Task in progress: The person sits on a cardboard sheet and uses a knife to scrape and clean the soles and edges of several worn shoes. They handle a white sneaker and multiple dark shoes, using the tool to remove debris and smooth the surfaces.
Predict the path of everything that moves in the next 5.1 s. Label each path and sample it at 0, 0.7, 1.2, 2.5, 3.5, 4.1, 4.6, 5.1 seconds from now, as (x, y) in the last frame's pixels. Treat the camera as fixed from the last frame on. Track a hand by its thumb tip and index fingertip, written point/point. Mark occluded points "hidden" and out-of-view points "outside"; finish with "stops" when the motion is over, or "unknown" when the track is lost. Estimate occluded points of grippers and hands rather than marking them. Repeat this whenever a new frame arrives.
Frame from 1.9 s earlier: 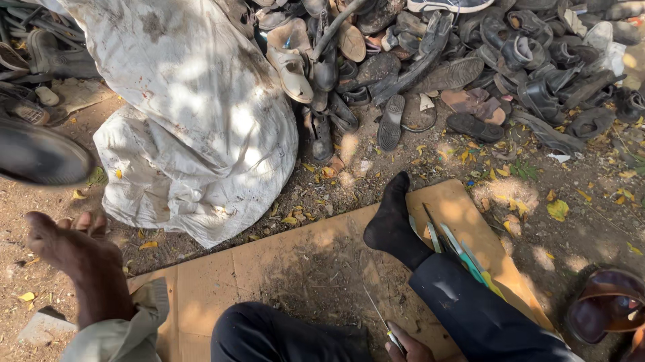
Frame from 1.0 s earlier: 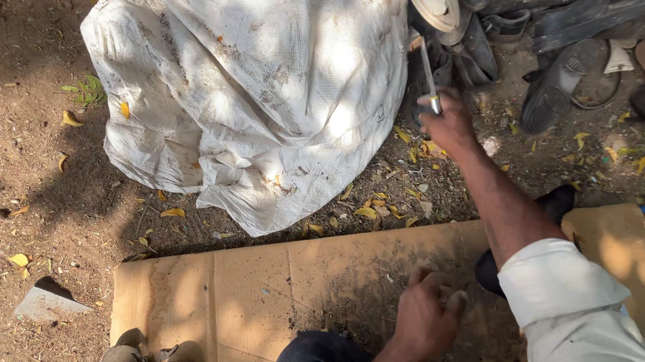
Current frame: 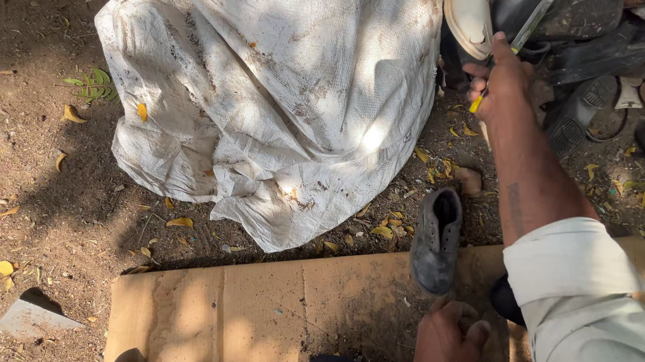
knife with yellow handle: (512, 50) outside outside outside outside outside outside outside
white strap shoe (upper): (470, 22) outside outside outside (489, 361) outside outside outside
left hand: (481, 331)/(469, 322) (423, 307)/(411, 289) outside outside/(480, 359) (471, 353)/(474, 347) (469, 345)/(470, 334) outside outside/(445, 356)
right hand: (498, 45)/(488, 55) (522, 357)/(526, 338) outside outside outside outside outside outside

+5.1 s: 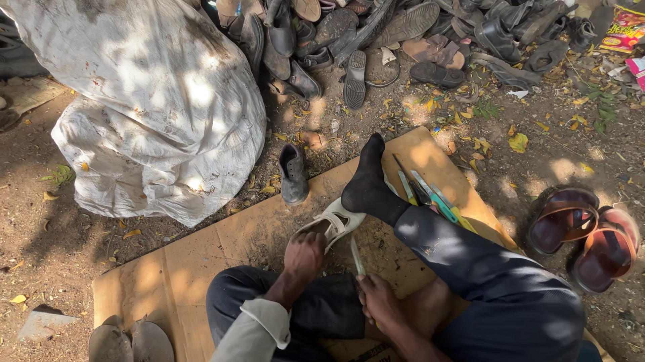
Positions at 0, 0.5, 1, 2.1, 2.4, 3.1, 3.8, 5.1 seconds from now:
knife with yellow handle: (360, 267) (364, 272) (357, 284) (356, 298) (356, 302) (366, 256) (348, 246) (349, 276)
white strap shoe (upper): (331, 225) (348, 228) (350, 227) (362, 236) (371, 234) (320, 240) (319, 234) (319, 232)
left hand: (324, 248)/(324, 244) (355, 249)/(348, 253) (354, 240)/(350, 250) (361, 229)/(364, 228) (366, 257)/(377, 238) (351, 238)/(348, 232) (342, 226)/(343, 228) (320, 215)/(322, 216)
right hand: (360, 279)/(357, 283) (365, 274)/(363, 282) (360, 291)/(358, 302) (350, 273)/(344, 277) (359, 271)/(353, 281) (366, 260)/(364, 265) (347, 254)/(345, 263) (348, 284)/(353, 297)

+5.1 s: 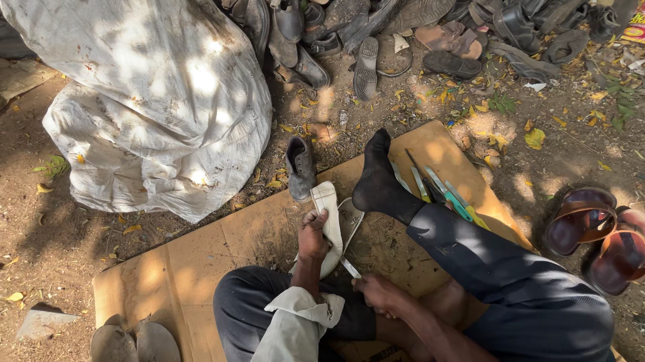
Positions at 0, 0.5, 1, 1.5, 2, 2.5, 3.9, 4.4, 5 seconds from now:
knife with yellow handle: (356, 275) (364, 256) (367, 258) (364, 261) (364, 273) (360, 300) (360, 270) (381, 280) (411, 283)
white strap shoe (upper): (324, 229) (341, 217) (341, 222) (344, 225) (347, 226) (347, 232) (324, 223) (336, 252) (297, 260)
left hand: (325, 212)/(327, 213) (347, 252)/(342, 244) (356, 244)/(353, 244) (356, 241)/(356, 243) (355, 244)/(357, 247) (346, 237)/(347, 236) (333, 248)/(329, 245) (348, 270)/(342, 270) (314, 261)/(300, 259)
right hand: (355, 284)/(360, 296) (364, 261)/(372, 266) (367, 260)/(372, 272) (361, 263)/(366, 269) (358, 287)/(365, 300) (353, 301)/(361, 311) (358, 272)/(358, 267) (377, 288)/(373, 280) (382, 282)/(380, 276)

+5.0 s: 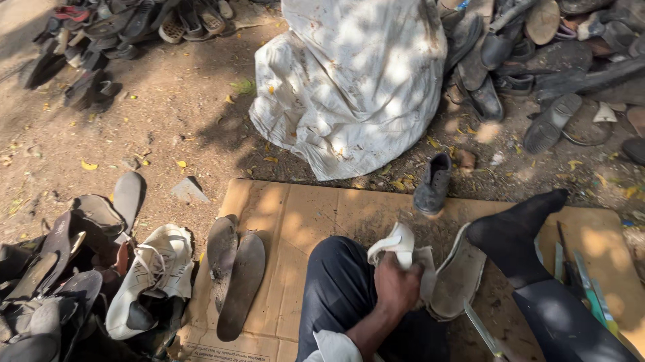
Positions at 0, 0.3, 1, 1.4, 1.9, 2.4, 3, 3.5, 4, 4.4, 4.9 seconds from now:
knife with yellow handle: (488, 340) (454, 297) (460, 300) (464, 294) (499, 291) (480, 291) (469, 294) (483, 286) (474, 296) (447, 262) (445, 260)
white strap shoe (upper): (401, 251) (420, 233) (372, 218) hidden hidden hidden hidden hidden hidden hidden hidden
white shoe's sole: (459, 274) (459, 274) (459, 274) (459, 274) (457, 258) (248, 31) hidden hidden hidden hidden hidden
small dark grey lace-up shoe: (433, 184) (433, 184) (433, 184) (433, 184) (433, 184) (433, 184) (432, 184) (434, 222) (436, 225) (439, 223) (441, 222)
left hand: (417, 261)/(403, 253) (431, 250)/(424, 231) (357, 233)/(356, 233) (305, 254)/(300, 250) (437, 259)/(427, 265) (239, 99)/(249, 102) (415, 178)/(422, 175) (436, 246)/(443, 239) (426, 243)/(426, 236) (419, 245)/(419, 238) (424, 246)/(424, 242)
right hand: (456, 321)/(455, 314) (455, 305)/(455, 298) (461, 315)/(465, 299) (463, 305)/(470, 295) (491, 305)/(494, 295) (476, 305)/(483, 299) (466, 305)/(469, 297) (479, 300)/(483, 285) (470, 308)/(478, 294) (451, 277)/(457, 262) (447, 279)/(452, 272)

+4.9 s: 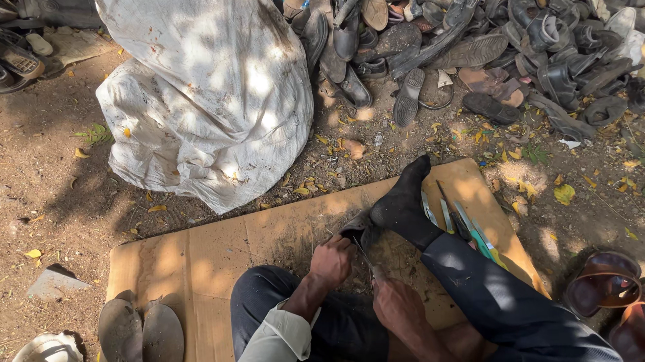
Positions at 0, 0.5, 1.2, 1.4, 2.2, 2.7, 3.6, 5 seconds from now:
knife with yellow handle: (371, 268) (373, 294) (360, 270) (365, 277) (362, 306) (391, 308) (392, 315) (402, 312)
small dark grey lace-up shoe: (358, 233) (360, 233) (357, 240) (357, 237) (371, 245) (390, 262) (401, 265) (391, 263)
left hand: (350, 260)/(350, 256) (351, 254)/(350, 248) (349, 249)/(349, 247) (351, 254)/(353, 250) (366, 262)/(368, 262) (394, 277)/(399, 277) (398, 273)/(403, 272) (382, 281)/(390, 258)
right hand: (377, 287)/(381, 277) (369, 315)/(371, 313) (363, 285)/(364, 269) (364, 286)/(366, 275) (362, 306)/(357, 299) (391, 316)/(391, 307) (391, 301)/(382, 299) (402, 324)/(396, 315)

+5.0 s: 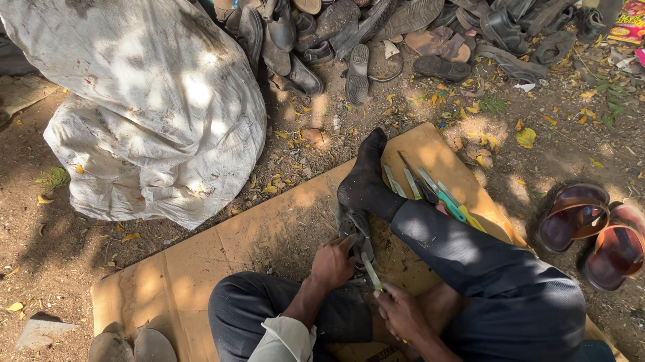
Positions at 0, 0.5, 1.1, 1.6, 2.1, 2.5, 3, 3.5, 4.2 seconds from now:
knife with yellow handle: (377, 284) (381, 294) (377, 288) (389, 287) (390, 283) (379, 274) (365, 241) (357, 258) (341, 246)
small dark grey lace-up shoe: (356, 239) (351, 239) (354, 248) (349, 247) (312, 238) (313, 236) (314, 233) stops
left hand: (350, 258)/(353, 235) (349, 247)/(351, 241) (149, 307)/(104, 316) (361, 276)/(357, 276) (351, 234)/(349, 229) (348, 221)/(347, 226) (347, 220)/(346, 222) (336, 217)/(338, 217) (327, 216)/(327, 212)
right hand: (378, 295)/(373, 288) (383, 302)/(374, 297) (374, 303)/(372, 297) (388, 300)/(384, 295) (386, 294)/(384, 296) (380, 281)/(380, 271) (362, 242)/(358, 238) (355, 260)/(352, 256) (340, 257)/(337, 257)

